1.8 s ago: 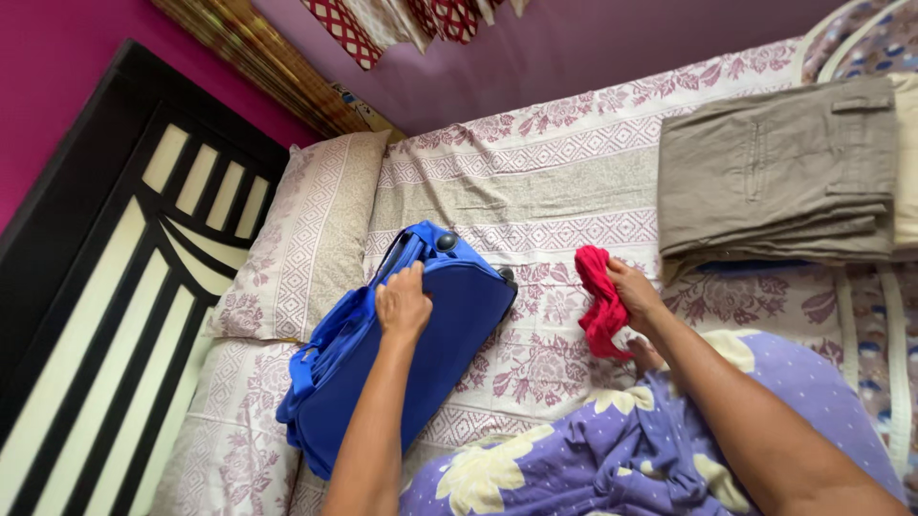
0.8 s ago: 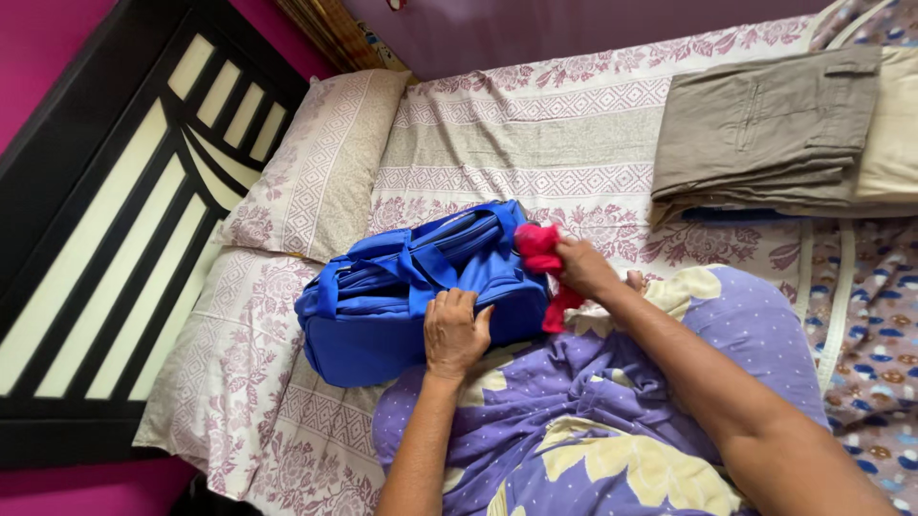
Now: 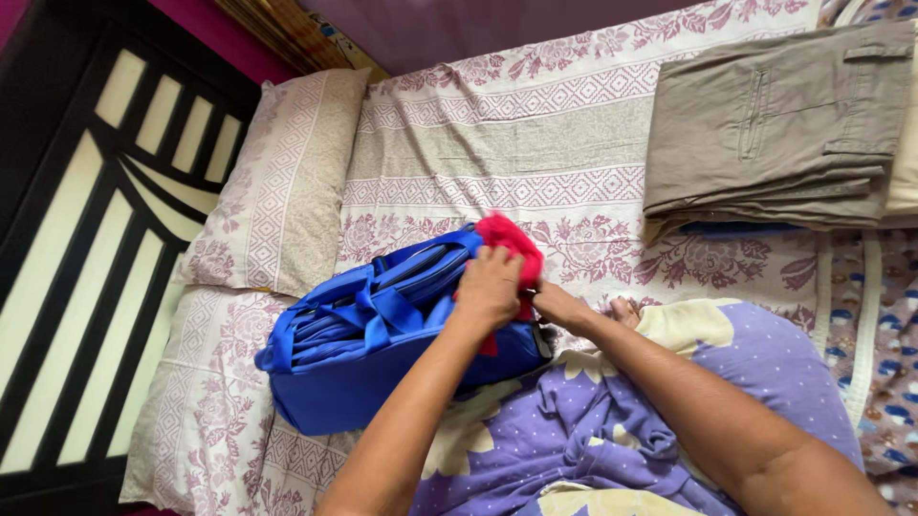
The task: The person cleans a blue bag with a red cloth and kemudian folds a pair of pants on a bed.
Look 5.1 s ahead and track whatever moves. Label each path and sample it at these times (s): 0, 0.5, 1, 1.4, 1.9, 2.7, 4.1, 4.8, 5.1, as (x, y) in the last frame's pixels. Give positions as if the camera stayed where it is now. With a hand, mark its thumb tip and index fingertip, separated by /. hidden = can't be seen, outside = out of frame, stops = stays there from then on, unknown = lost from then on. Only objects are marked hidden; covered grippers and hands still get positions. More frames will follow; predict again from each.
red cloth: (512, 255) (510, 284) (522, 251) (490, 285) (361, 289) (290, 333) (470, 377) (399, 326) (446, 323)
left hand: (506, 282)/(511, 260) (547, 311)/(540, 298) (509, 247)/(505, 244) (442, 311)/(462, 291) (341, 320)/(343, 295) (283, 378)/(270, 361) (434, 355)/(436, 370) (383, 356)/(355, 345) (383, 359)/(369, 349)
right hand: (525, 291)/(525, 274) (565, 236)/(554, 232) (573, 240)/(561, 238) (568, 246)/(558, 243) (569, 247)/(558, 244) (568, 247)/(558, 244) (540, 304)/(525, 284) (426, 330)/(410, 306) (465, 339)/(454, 316)

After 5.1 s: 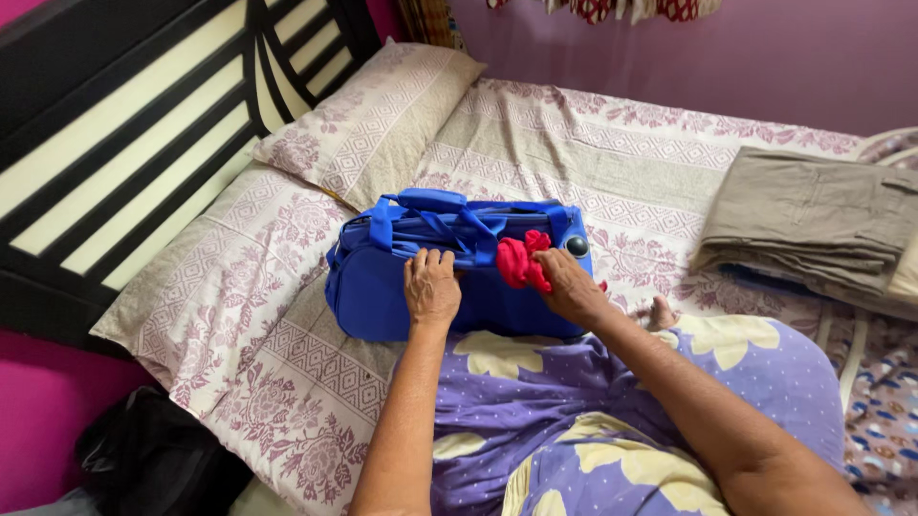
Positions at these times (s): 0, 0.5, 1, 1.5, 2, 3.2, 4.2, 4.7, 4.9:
blue duffel bag: (459, 267) (465, 271) (462, 287) (452, 290) (453, 285) (454, 286) (458, 288) (473, 265) (470, 271)
red cloth: (522, 261) (544, 303) (547, 299) (527, 228) (519, 236) (567, 264) (618, 212) (580, 254) (599, 237)
left hand: (456, 271)/(449, 258) (473, 318)/(473, 292) (417, 306)/(434, 298) (399, 394)/(384, 372) (449, 311)/(447, 292) (446, 327)/(444, 316) (448, 323)/(444, 312) (492, 305)/(500, 274) (494, 299)/(504, 271)
right hand: (531, 280)/(533, 257) (562, 326)/(552, 299) (558, 329)/(554, 307) (543, 260)/(505, 229) (499, 211)/(490, 202) (528, 253)/(535, 246) (571, 251)/(565, 246) (593, 275)/(577, 263) (609, 255)/(592, 238)

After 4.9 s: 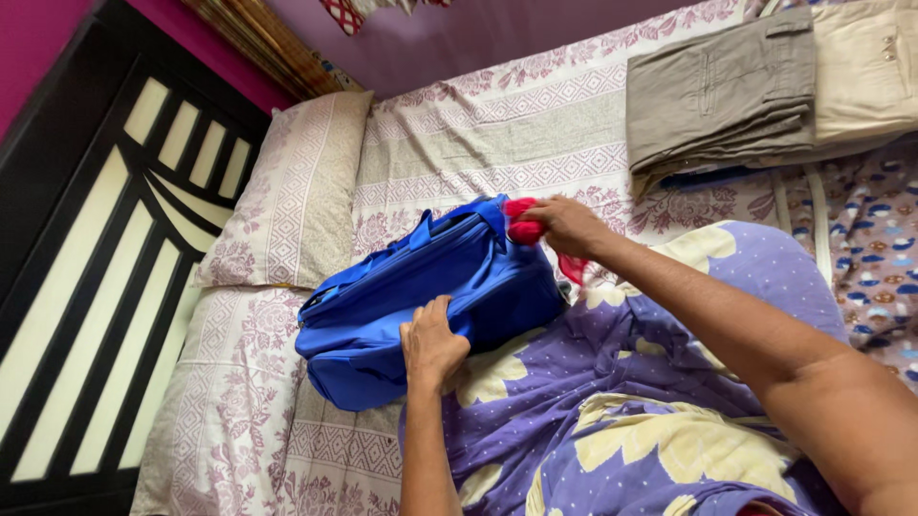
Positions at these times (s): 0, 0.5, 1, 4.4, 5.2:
blue duffel bag: (426, 301) (424, 287) (434, 278) (356, 268) (396, 295)
red cloth: (528, 224) (534, 224) (551, 230) (555, 282) (524, 229)
left hand: (451, 332)/(450, 299) (469, 312)/(451, 289) (502, 293)/(497, 283) (627, 364)/(633, 305) (495, 258)/(471, 272)
right hand: (544, 237)/(522, 227) (556, 237)/(539, 232) (564, 240)/(548, 216) (539, 274)/(541, 280) (535, 260)/(526, 247)

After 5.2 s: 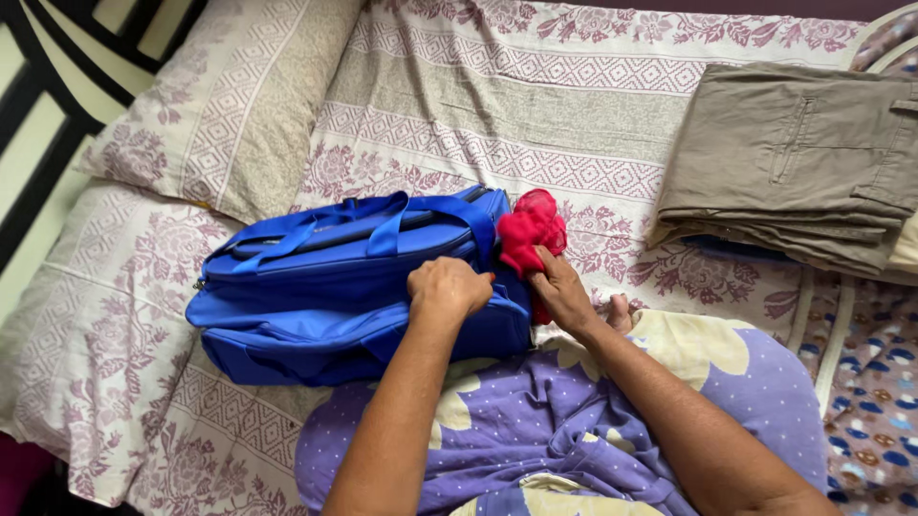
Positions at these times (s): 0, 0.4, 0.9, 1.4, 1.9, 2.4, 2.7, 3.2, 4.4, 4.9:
blue duffel bag: (361, 287) (362, 276) (366, 286) (346, 316) (340, 354) (337, 343) (332, 335) (335, 328) (344, 271) (407, 209)
red cloth: (531, 236) (514, 250) (515, 199) (478, 253) (526, 288) (498, 264) (507, 249) (508, 279) (495, 166) (445, 268)
left hand: (491, 273)/(458, 277) (447, 274)/(441, 268) (445, 263)/(439, 280) (417, 265)/(415, 260) (444, 372)/(442, 356) (426, 383)/(428, 332) (460, 381)/(442, 336) (454, 361)/(438, 344) (284, 207)/(291, 199) (311, 225)/(318, 203)
right hand: (533, 276)/(526, 257) (512, 284)/(510, 273) (514, 225)/(509, 205) (498, 305)/(469, 298) (547, 299)/(530, 285) (527, 277)/(516, 271) (530, 276)/(507, 263) (540, 313)/(516, 294) (476, 201)/(475, 182) (430, 295)/(425, 273)

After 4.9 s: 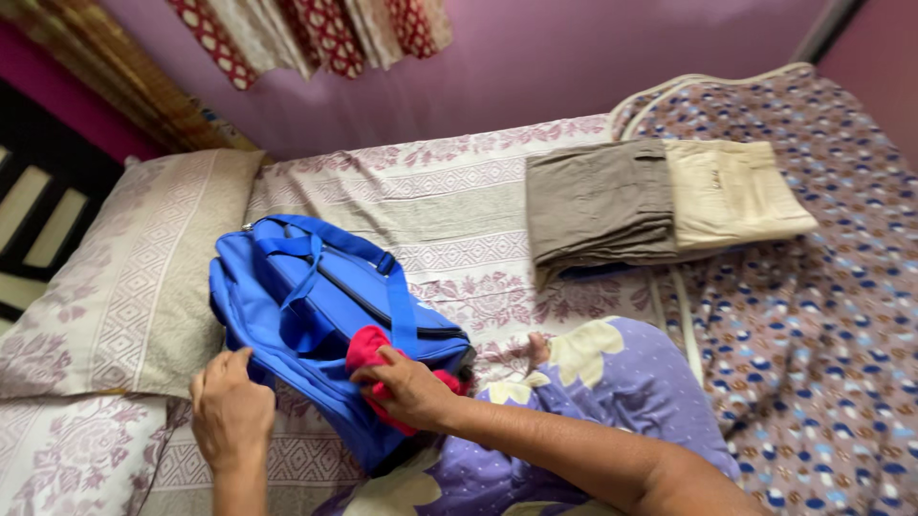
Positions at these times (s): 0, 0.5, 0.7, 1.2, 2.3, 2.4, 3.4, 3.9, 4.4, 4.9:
blue duffel bag: (333, 330) (297, 345) (310, 345) (304, 354) (330, 342) (331, 342) (313, 360) (252, 385) (247, 396) (234, 404)
red cloth: (376, 365) (390, 386) (448, 339) (364, 328) (494, 328) (493, 329) (474, 336) (404, 436) (467, 363) (499, 321)
left hand: (253, 367)/(256, 348) (356, 360)/(348, 346) (330, 374)/(294, 350) (308, 415)/(295, 400) (425, 353)/(410, 344) (423, 349)/(416, 343) (280, 391)/(254, 398) (160, 449)/(129, 458) (239, 437)/(164, 478) (182, 463)/(147, 480)
right hand: (369, 392)/(360, 375) (395, 362)/(382, 346) (452, 306)/(441, 308) (390, 340)/(377, 326) (506, 320)/(492, 305) (506, 319)/(492, 305) (487, 331)/(471, 318) (432, 434)/(406, 427) (489, 353)/(472, 338) (516, 318)/(503, 299)

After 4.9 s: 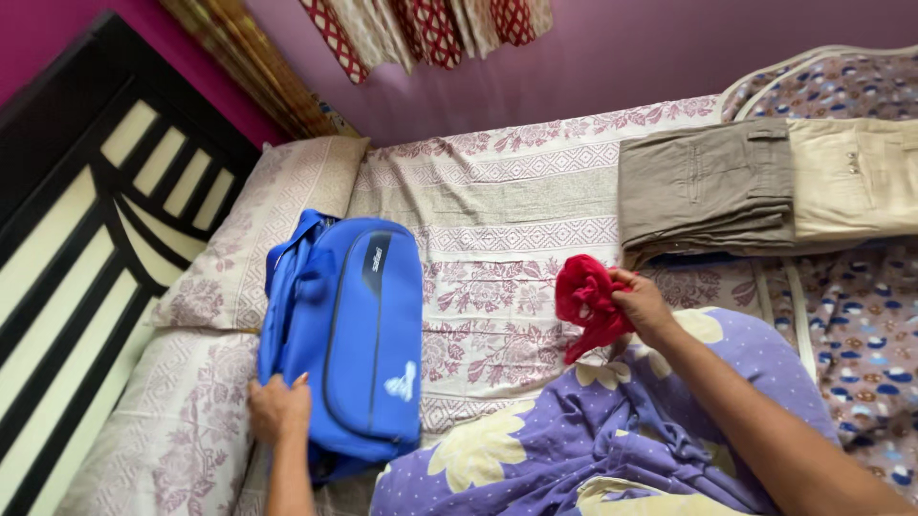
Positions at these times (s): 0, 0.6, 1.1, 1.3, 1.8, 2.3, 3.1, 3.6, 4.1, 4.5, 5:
blue duffel bag: (344, 341) (308, 370) (308, 370) (308, 370) (308, 370) (308, 370) (308, 370) (308, 370) (308, 370) hidden hidden
red cloth: (590, 301) (651, 289) (648, 281) (663, 267) outside (523, 369) (494, 365) (490, 363) (566, 314) (580, 347) (603, 345)
left hand: (305, 379)/(281, 387) (341, 421)/(316, 417) (385, 418)/(360, 409) (402, 414)/(377, 404) (441, 420)/(416, 405) (505, 365)/(503, 350) (475, 368)/(470, 349) (512, 401)/(492, 365) (564, 319)/(557, 306) (607, 223)/(600, 236) (659, 190)/(658, 196)
right hand: (608, 300)/(596, 280) (667, 285)/(660, 261) (668, 273)/(665, 255) (693, 263)/(688, 242) outside (542, 360)/(534, 352) (587, 324)/(583, 320) (595, 296)/(594, 278) (579, 295)/(564, 285) (587, 331)/(574, 321) (591, 320)/(591, 322)

